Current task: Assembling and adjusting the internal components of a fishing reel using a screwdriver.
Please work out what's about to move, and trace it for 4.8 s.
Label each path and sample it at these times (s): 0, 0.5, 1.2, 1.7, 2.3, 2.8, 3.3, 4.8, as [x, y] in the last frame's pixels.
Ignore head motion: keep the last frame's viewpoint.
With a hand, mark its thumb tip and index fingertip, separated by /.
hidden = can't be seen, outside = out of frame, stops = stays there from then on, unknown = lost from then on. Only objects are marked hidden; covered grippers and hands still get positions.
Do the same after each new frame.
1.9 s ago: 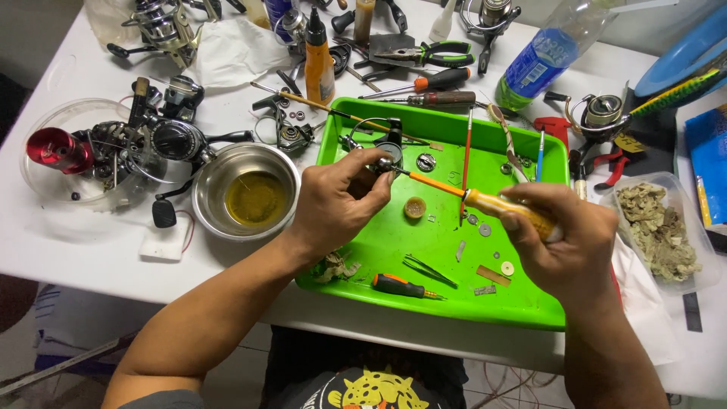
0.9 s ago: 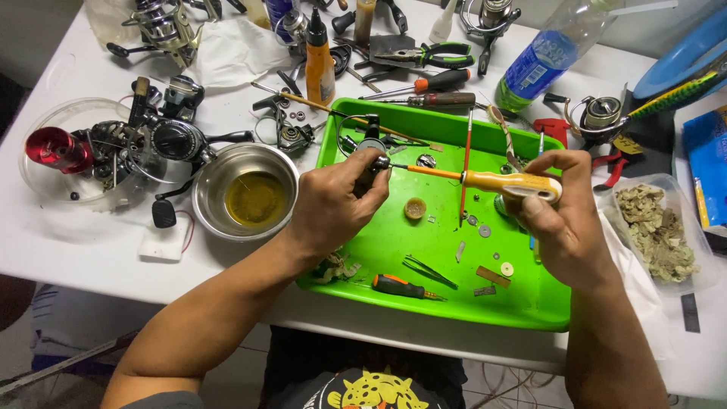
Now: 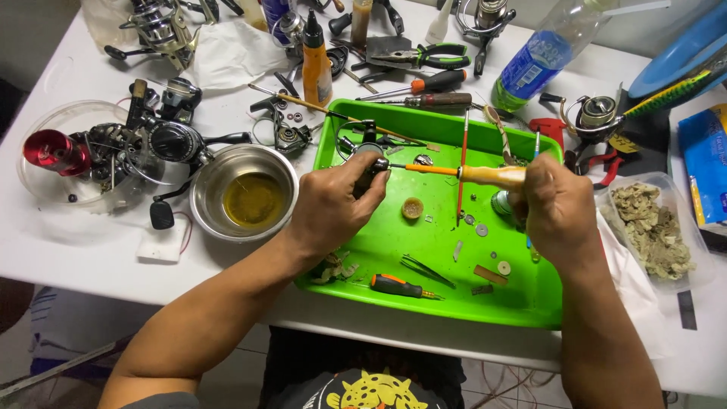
right hand: [534, 164]/[523, 200] [538, 157]/[501, 189] [534, 157]/[501, 211] [513, 180]/[510, 162] [526, 158]/[488, 196] [518, 176]/[508, 162] [519, 166]/[502, 205] [537, 171]/[504, 175]

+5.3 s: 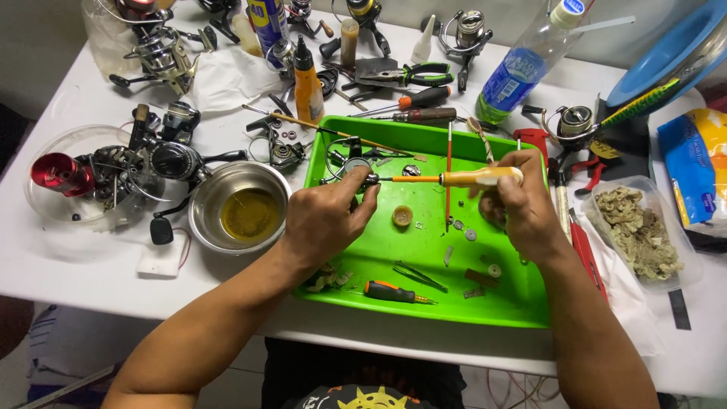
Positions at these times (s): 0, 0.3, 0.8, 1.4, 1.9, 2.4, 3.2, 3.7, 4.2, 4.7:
right hand: [507, 178]/[498, 168] [502, 182]/[491, 168] [507, 166]/[493, 218] [505, 182]/[498, 172] [506, 169]/[488, 213] [497, 179]/[489, 170] [504, 166]/[491, 214] [507, 172]/[484, 181] [500, 186]/[500, 174] [514, 175]/[496, 215]

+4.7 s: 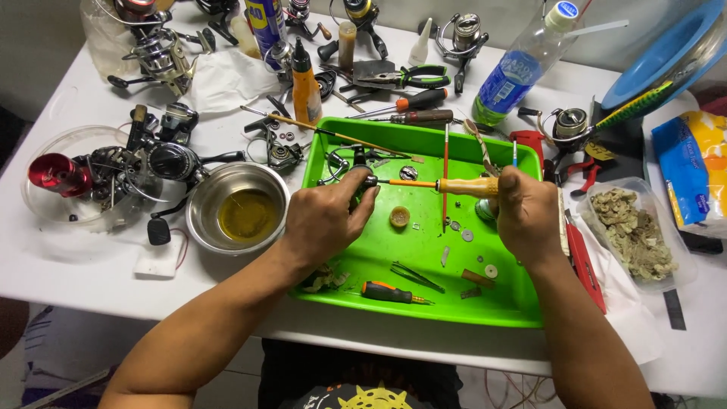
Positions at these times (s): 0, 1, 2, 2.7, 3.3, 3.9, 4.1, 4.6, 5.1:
yellow-handled screwdriver with orange shaft: [446, 185] [442, 198] [487, 193] [495, 194] [484, 222] [480, 227] [478, 229] [469, 227] [473, 222]
black reel rotor with wire bail: [358, 178] [355, 174] [364, 173] [414, 185] [395, 205] stops
left hand: [374, 193]/[369, 176] [372, 191]/[373, 175] [380, 198]/[381, 179] [429, 220]/[383, 159] [421, 241]/[406, 169] [420, 243]/[410, 178] [418, 240]/[406, 180] [415, 233]/[408, 174] [417, 234]/[406, 171]
right hand: [510, 175]/[492, 215] [453, 209]/[454, 199] [481, 211]/[468, 205] [452, 204]/[446, 197] [427, 241]/[439, 217] [432, 244]/[439, 227] [433, 239]/[439, 227] [424, 237]/[429, 226] [429, 239]/[434, 222]

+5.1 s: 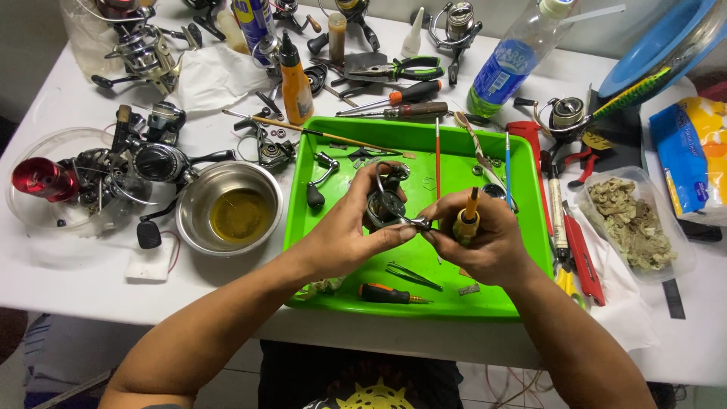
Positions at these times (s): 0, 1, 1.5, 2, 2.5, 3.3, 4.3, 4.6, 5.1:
yellow-handled screwdriver with orange shaft: [468, 218] [471, 215] [472, 215] [476, 215] [468, 223] [444, 217] [473, 220] stops
black reel rotor with wire bail: [387, 204] [391, 207] [391, 208] [392, 209] [395, 213] [392, 207] [401, 195] [396, 191] [395, 194]
left hand: [410, 231]/[399, 167] [414, 236]/[397, 172] [415, 234]/[397, 171] [414, 235]/[398, 172] [415, 242]/[402, 180] [419, 236]/[392, 163] [412, 224]/[392, 186] [407, 228]/[413, 223] [407, 227]/[412, 225]
right hand: [423, 236]/[428, 219] [426, 231]/[432, 212] [428, 231]/[431, 211] [427, 229]/[430, 211] [432, 237]/[442, 223] [438, 238]/[431, 220] [425, 231]/[439, 222] stops

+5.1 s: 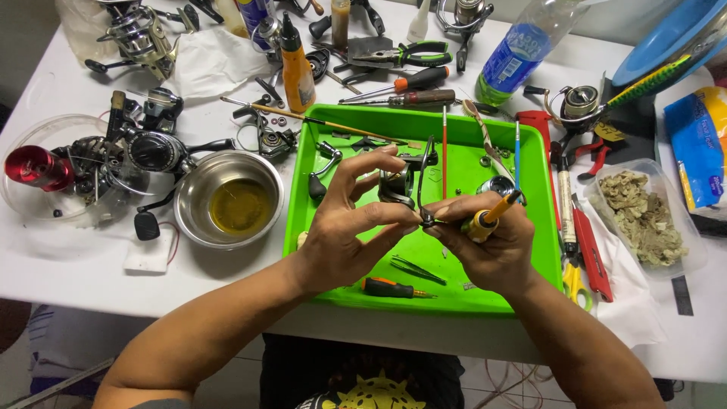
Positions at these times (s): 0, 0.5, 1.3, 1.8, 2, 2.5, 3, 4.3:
yellow-handled screwdriver with orange shaft: [485, 220] [492, 215] [508, 204] [523, 189] [521, 191] [522, 196] [521, 196] [498, 227]
black reel rotor with wire bail: [401, 187] [409, 194] [410, 203] [414, 202] [410, 207] [410, 205] [409, 203] [363, 139]
left hand: [414, 222]/[419, 221] [407, 214]/[421, 212] [414, 242]/[407, 200] [417, 230]/[409, 191] [420, 234]/[411, 199] [415, 228]/[408, 193] [413, 228]/[406, 186] [354, 154]/[343, 126]
right hand: [431, 226]/[443, 220] [435, 223]/[449, 216] [449, 227]/[460, 212] [467, 217]/[472, 202] [466, 219]/[472, 204] [465, 221]/[473, 207] [465, 221]/[471, 207] [489, 245]/[512, 233]

